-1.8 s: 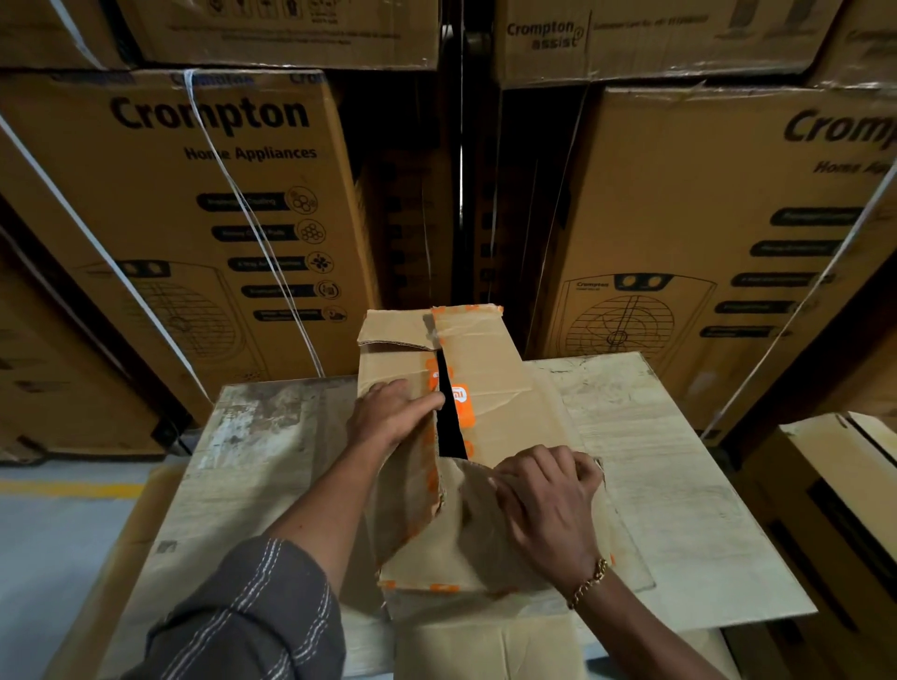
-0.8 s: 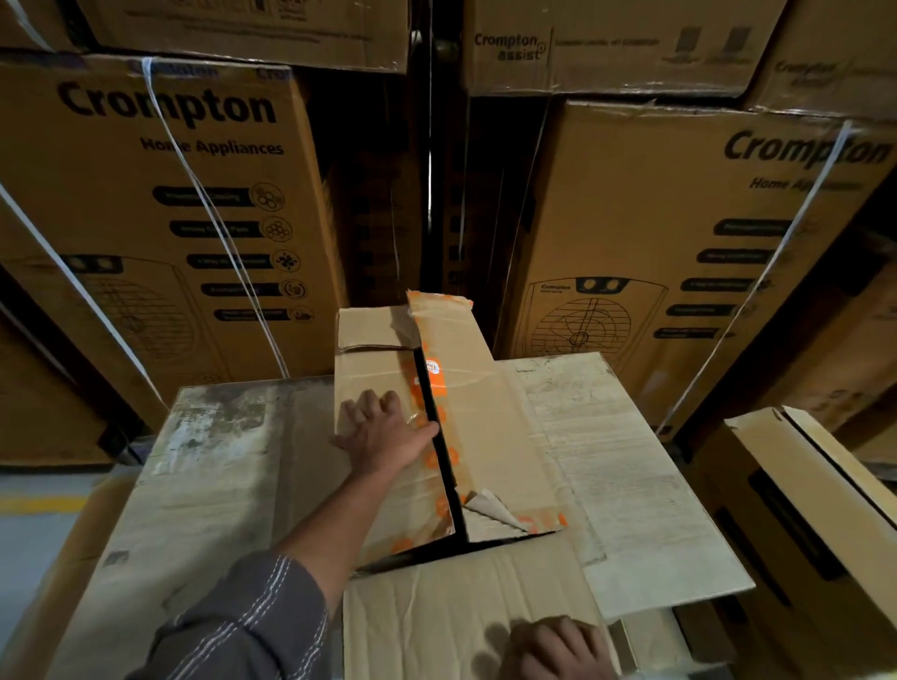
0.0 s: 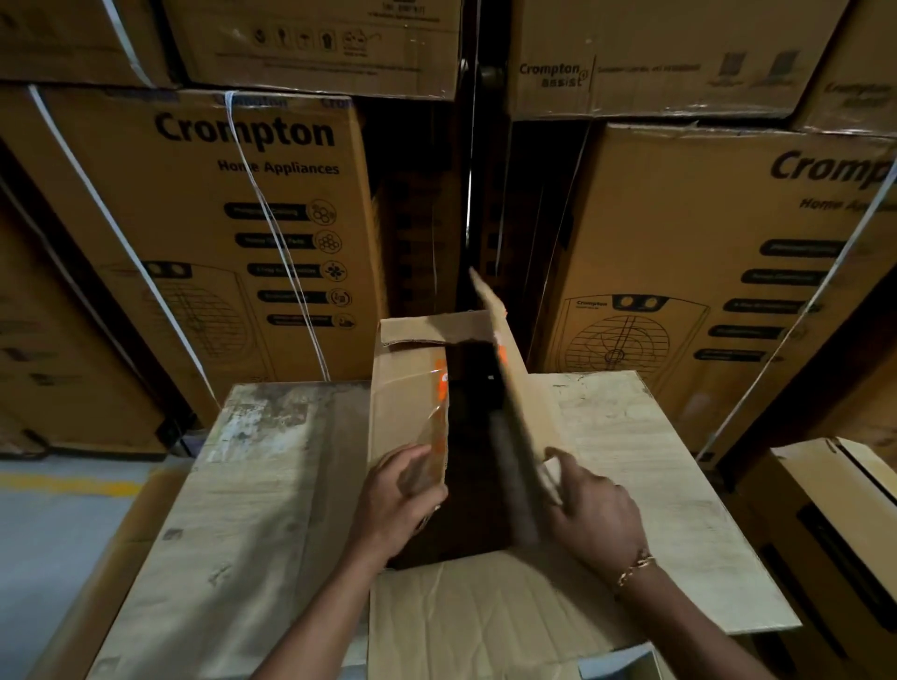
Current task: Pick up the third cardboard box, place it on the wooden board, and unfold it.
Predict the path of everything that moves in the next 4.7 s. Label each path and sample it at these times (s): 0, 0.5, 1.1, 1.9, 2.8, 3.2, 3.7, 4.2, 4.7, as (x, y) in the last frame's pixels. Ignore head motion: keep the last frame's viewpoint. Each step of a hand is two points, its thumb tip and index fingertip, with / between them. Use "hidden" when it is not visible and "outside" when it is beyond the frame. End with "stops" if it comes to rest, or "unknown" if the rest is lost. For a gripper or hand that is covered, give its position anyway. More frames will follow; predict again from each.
Mi cardboard box with orange tape and hazard label: (469, 477) (465, 461) (477, 486) (472, 461) (466, 432) (464, 419) (457, 414) (445, 406) (406, 424)
left hand: (444, 487)/(434, 447) (270, 510)/(263, 493) (411, 565)/(381, 514) (410, 516)/(360, 492) unknown
right hand: (548, 498)/(545, 452) (622, 491)/(671, 454) (563, 541)/(573, 517) (540, 495)/(559, 473) (478, 332)/(485, 302) (522, 405)/(533, 357) unknown

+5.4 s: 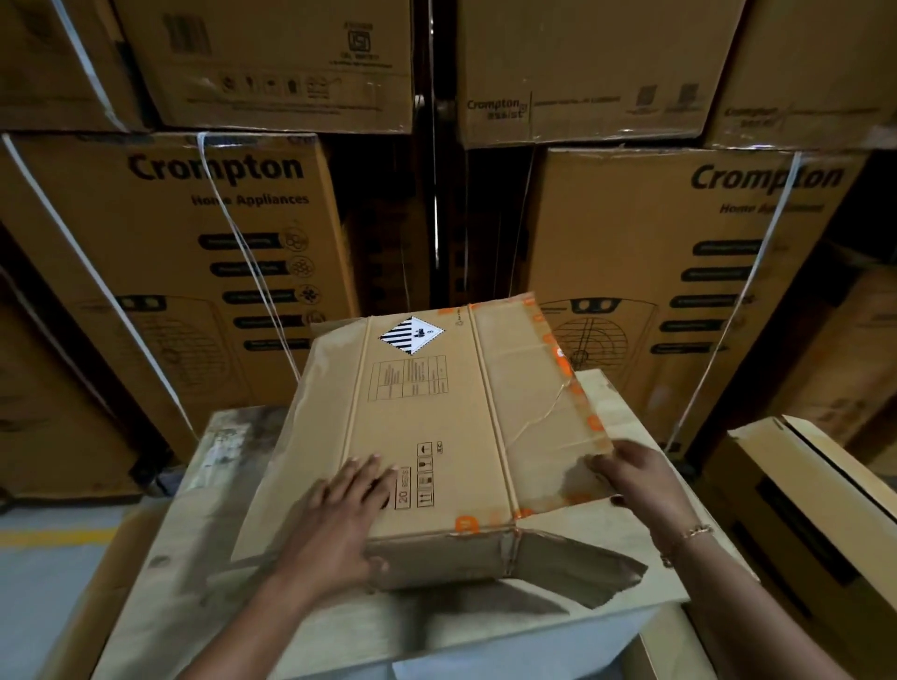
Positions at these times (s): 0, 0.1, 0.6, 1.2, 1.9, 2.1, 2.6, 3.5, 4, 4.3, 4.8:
Mi cardboard box with orange tape and hazard label: (435, 442) (435, 439) (447, 528) (432, 558) (433, 523) (433, 520) (434, 515) (300, 568) outside outside outside
left hand: (398, 559)/(397, 461) (392, 560)/(394, 466) outside/(408, 629) outside/(312, 657) outside/(321, 668) (311, 670)/(278, 669) (315, 642)/(307, 655) outside outside outside outside
right hand: (588, 459)/(595, 451) (554, 481)/(579, 419) outside/(508, 606) outside/(596, 651) outside/(568, 638) (566, 627)/(602, 635) (556, 640)/(572, 645) (525, 661)/(546, 675) outside outside outside/(9, 678)

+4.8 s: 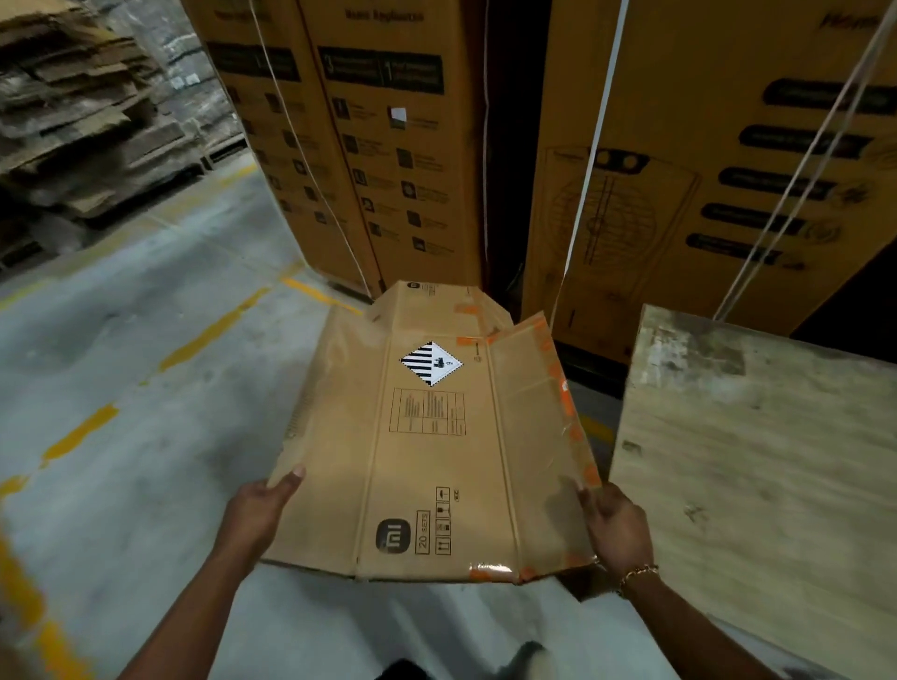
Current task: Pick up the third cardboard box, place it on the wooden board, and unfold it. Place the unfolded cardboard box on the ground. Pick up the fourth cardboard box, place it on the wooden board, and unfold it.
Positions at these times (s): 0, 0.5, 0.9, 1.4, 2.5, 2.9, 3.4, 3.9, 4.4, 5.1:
Mi cardboard box with orange tape and hazard label: (435, 437) (429, 408) (441, 414) (455, 438) (481, 537) stops
left hand: (304, 466)/(297, 484) (336, 382)/(327, 401) (365, 388)/(357, 404) (380, 432)/(380, 433) (496, 377)/(503, 371) (792, 503)/(775, 469) outside outside outside outside
right hand: (585, 488)/(587, 508) (514, 464)/(515, 484) (505, 457)/(507, 470) (499, 495)/(505, 490) (578, 446)/(610, 447) outside outside outside outside outside

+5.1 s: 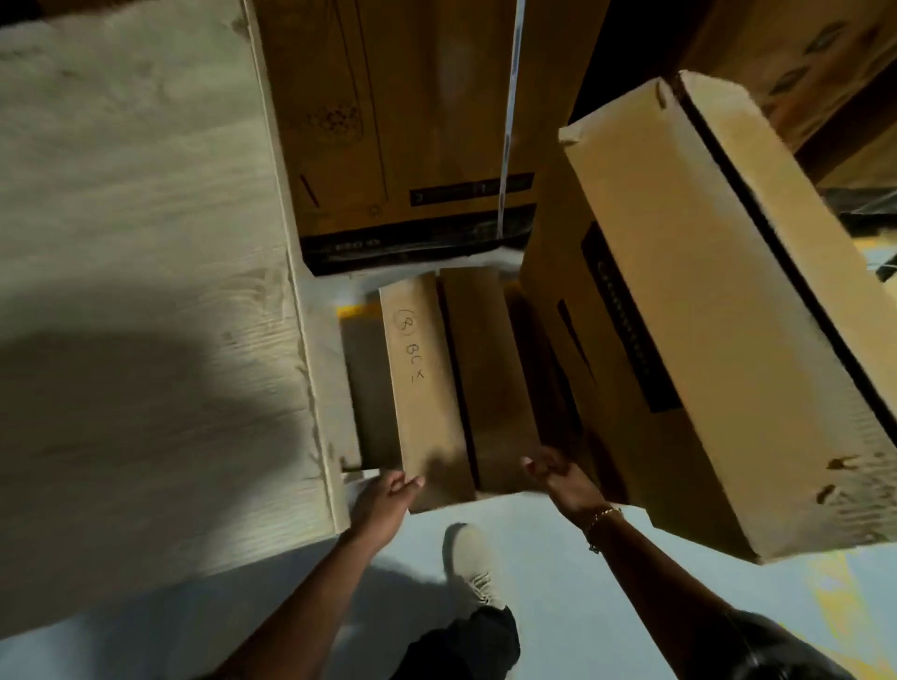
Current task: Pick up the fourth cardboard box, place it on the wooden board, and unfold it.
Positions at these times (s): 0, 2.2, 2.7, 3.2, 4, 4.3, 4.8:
plain cardboard box with handwritten BOX marking: (457, 388) outside outside outside outside outside outside

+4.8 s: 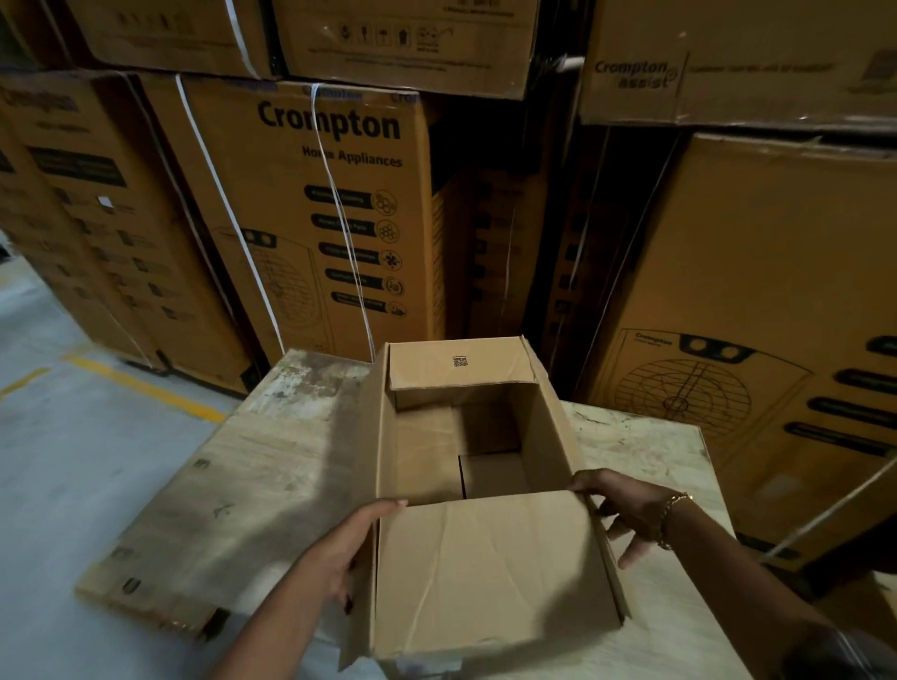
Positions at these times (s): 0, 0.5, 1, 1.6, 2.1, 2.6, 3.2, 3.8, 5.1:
plain cardboard box with handwritten BOX marking: (484, 498) (484, 527) (489, 553) (468, 517) (495, 483) (473, 439) (473, 443) (474, 480) (461, 432)
left hand: (413, 507)/(399, 533) (396, 635)/(406, 522) outside/(386, 558) (426, 537)/(362, 473) (397, 452)/(373, 402) (394, 451)/(370, 399) (396, 450)/(373, 398) (413, 520)/(366, 467) (366, 491)/(387, 525)
right hand: (569, 487)/(577, 501) (601, 595)/(597, 545) outside/(607, 537) (584, 648)/(595, 529) (476, 463)/(494, 424) (484, 352)/(493, 319) (497, 361)/(499, 332) (590, 573)/(603, 506) (364, 483)/(392, 483)

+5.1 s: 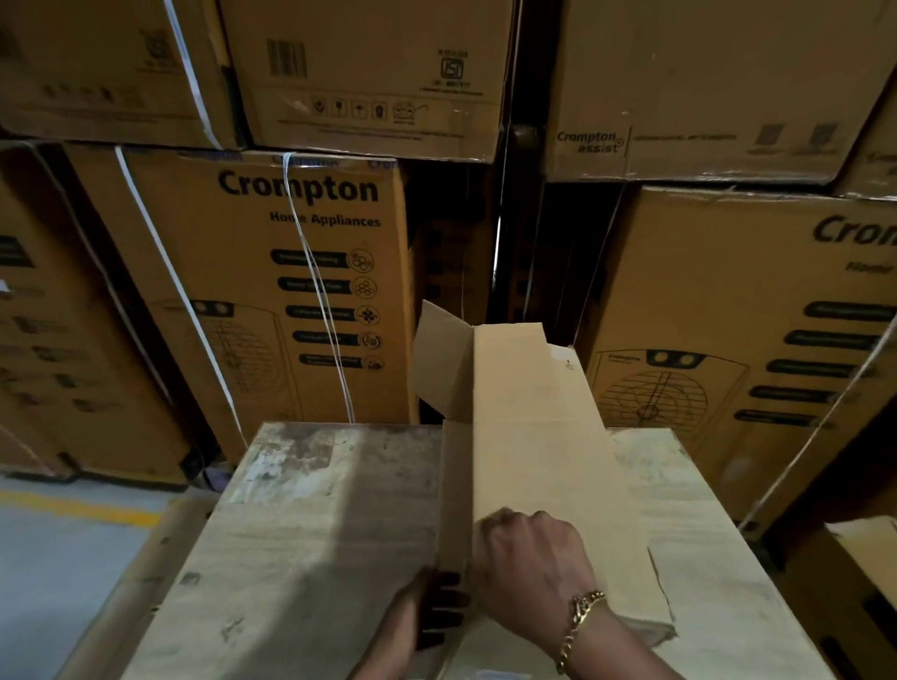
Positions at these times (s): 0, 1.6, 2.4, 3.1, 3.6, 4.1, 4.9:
plain cardboard box with handwritten BOX marking: (533, 477) (447, 533) (463, 539) (489, 548) (485, 574) (478, 577) (469, 538)
left hand: (435, 560)/(465, 591) (285, 596)/(320, 619) (446, 650)/(445, 542) (452, 638)/(456, 508) outside/(460, 679) (386, 627)/outside (365, 577)/(358, 601)
right hand: (474, 550)/(492, 543) (464, 557)/(505, 494) (455, 538)/(503, 494) (570, 486)/(560, 488) (600, 556)/(592, 523) (592, 612)/(584, 559) (571, 632)/(561, 641)

